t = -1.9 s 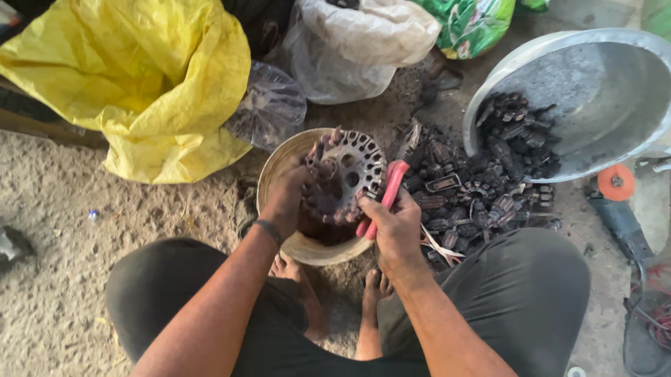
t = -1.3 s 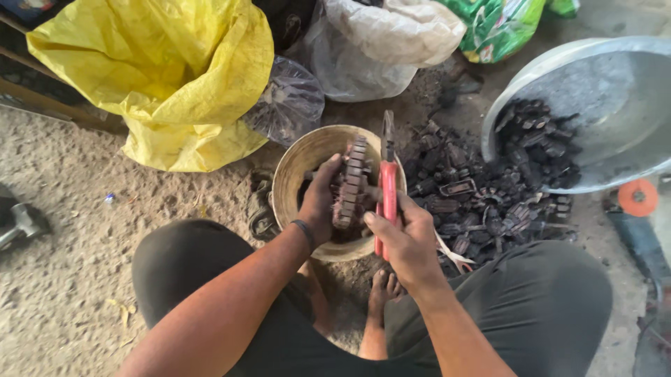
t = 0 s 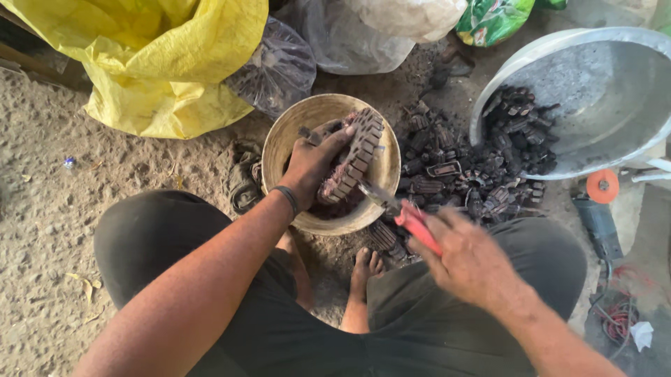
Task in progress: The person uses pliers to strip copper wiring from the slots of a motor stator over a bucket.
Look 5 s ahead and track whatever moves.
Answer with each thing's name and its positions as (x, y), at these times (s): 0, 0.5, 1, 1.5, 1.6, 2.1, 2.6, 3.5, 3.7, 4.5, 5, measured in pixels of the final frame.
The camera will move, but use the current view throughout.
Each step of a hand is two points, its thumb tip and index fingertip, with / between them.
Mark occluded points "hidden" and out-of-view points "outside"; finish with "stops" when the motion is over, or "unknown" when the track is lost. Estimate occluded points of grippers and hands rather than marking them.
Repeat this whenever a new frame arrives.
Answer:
round slotted motor stator: (353, 157) (324, 129) (312, 140) (323, 149) (327, 150) (331, 157) (325, 147) (318, 122) (320, 135) (329, 156) (324, 140)
red-handled pliers: (407, 215) (346, 222) (383, 223) (396, 197) (395, 192) (388, 198) (349, 226) (398, 271) (382, 225) (389, 181) (390, 238)
left hand: (346, 132)/(352, 125) (304, 130)/(336, 129) (283, 129)/(333, 134) (307, 128)/(336, 141) (305, 134)/(335, 141) (318, 138)/(339, 146) (303, 139)/(339, 143) (296, 104)/(319, 112) (296, 118)/(326, 123) (314, 136)/(344, 148) (307, 123)/(326, 130)
right hand: (415, 248)/(417, 219) (348, 253)/(341, 272) (389, 255)/(388, 229) (413, 240)/(405, 203) (412, 233)/(408, 195) (399, 232)/(407, 213) (357, 258)/(345, 276) (387, 300)/(385, 309) (384, 264)/(383, 254) (410, 218)/(406, 186) (392, 268)/(396, 253)

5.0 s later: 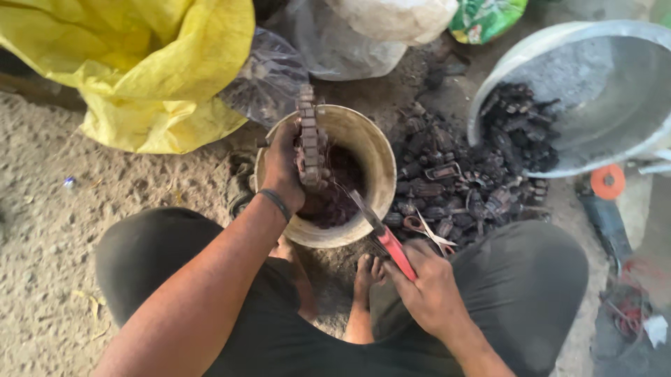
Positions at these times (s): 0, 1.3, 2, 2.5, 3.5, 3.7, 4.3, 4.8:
round slotted motor stator: (310, 139) (330, 166) (304, 142) (315, 158) (308, 149) (312, 151) (319, 161) (306, 146)
red-handled pliers: (384, 235) (383, 216) (393, 213) (373, 207) (389, 204) (381, 203) (376, 205) (385, 200)
left hand: (292, 122)/(313, 128) (321, 146)/(341, 161) (282, 126)/(314, 139) (301, 140)/(323, 147) (294, 135)/(313, 137) (297, 134)/(315, 140) (308, 142)/(322, 150) (290, 133)/(312, 141)
right hand: (388, 265)/(391, 249) (396, 250)/(385, 221) (401, 237)/(409, 227) (383, 242)/(385, 213) (402, 235)/(409, 217) (396, 238)/(390, 208) (387, 237)/(390, 214) (392, 232)/(395, 208)

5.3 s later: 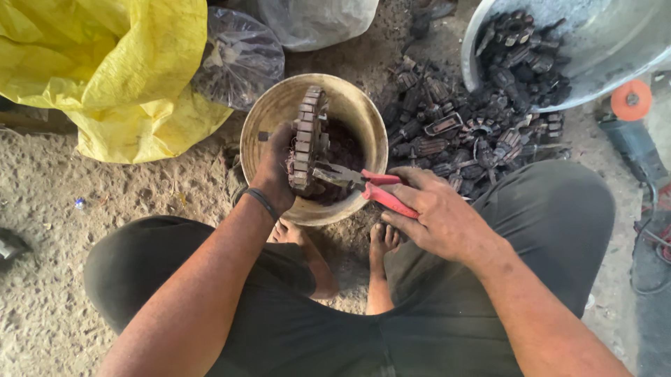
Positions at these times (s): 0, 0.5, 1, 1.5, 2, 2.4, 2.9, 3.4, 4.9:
round slotted motor stator: (307, 139) (313, 138) (301, 134) (305, 145) (317, 147) (315, 138) (311, 134) (303, 121) (319, 128)
red-handled pliers: (370, 184) (376, 185) (373, 185) (368, 184) (374, 186) (374, 186) (367, 201) (339, 224) (352, 237)
left hand: (285, 122)/(312, 126) (293, 123)/(300, 127) (277, 120)/(309, 123) (288, 129)/(315, 129) (303, 130)/(325, 135) (298, 131)/(312, 137) (287, 126)/(299, 129) (273, 119)/(323, 122) (297, 119)/(319, 122)
right hand: (386, 219)/(378, 189) (396, 220)/(392, 185) (388, 218)/(385, 185) (386, 219)/(379, 185) (396, 224)/(382, 188) (389, 222)/(385, 191) (374, 238)/(382, 229) (365, 253)/(358, 269) (354, 257)/(334, 260)

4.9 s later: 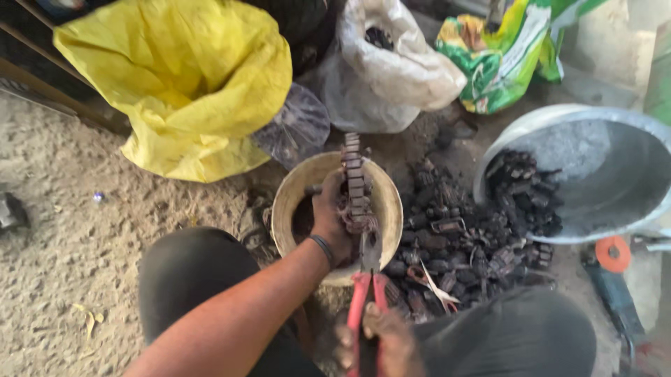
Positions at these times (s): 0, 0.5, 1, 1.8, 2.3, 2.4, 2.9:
round slotted motor stator: (354, 183) (349, 170) (368, 186) (349, 167) (348, 169) (355, 169) (363, 181)
red-handled pliers: (368, 287) (419, 257) (415, 248) (365, 270) (386, 275) (416, 268) (405, 246)
left hand: (339, 170)/(355, 178) (325, 162)/(367, 168) (358, 168)/(374, 176) (324, 158)/(370, 170) (330, 155)/(357, 163) (334, 153)/(358, 163) (352, 164)/(361, 168)
right hand: (366, 306)/(346, 305) (411, 290)/(412, 269) (417, 285)/(411, 252) (378, 293)/(357, 294) (378, 312)/(373, 290) (403, 300)/(402, 269) (414, 280)/(412, 257)

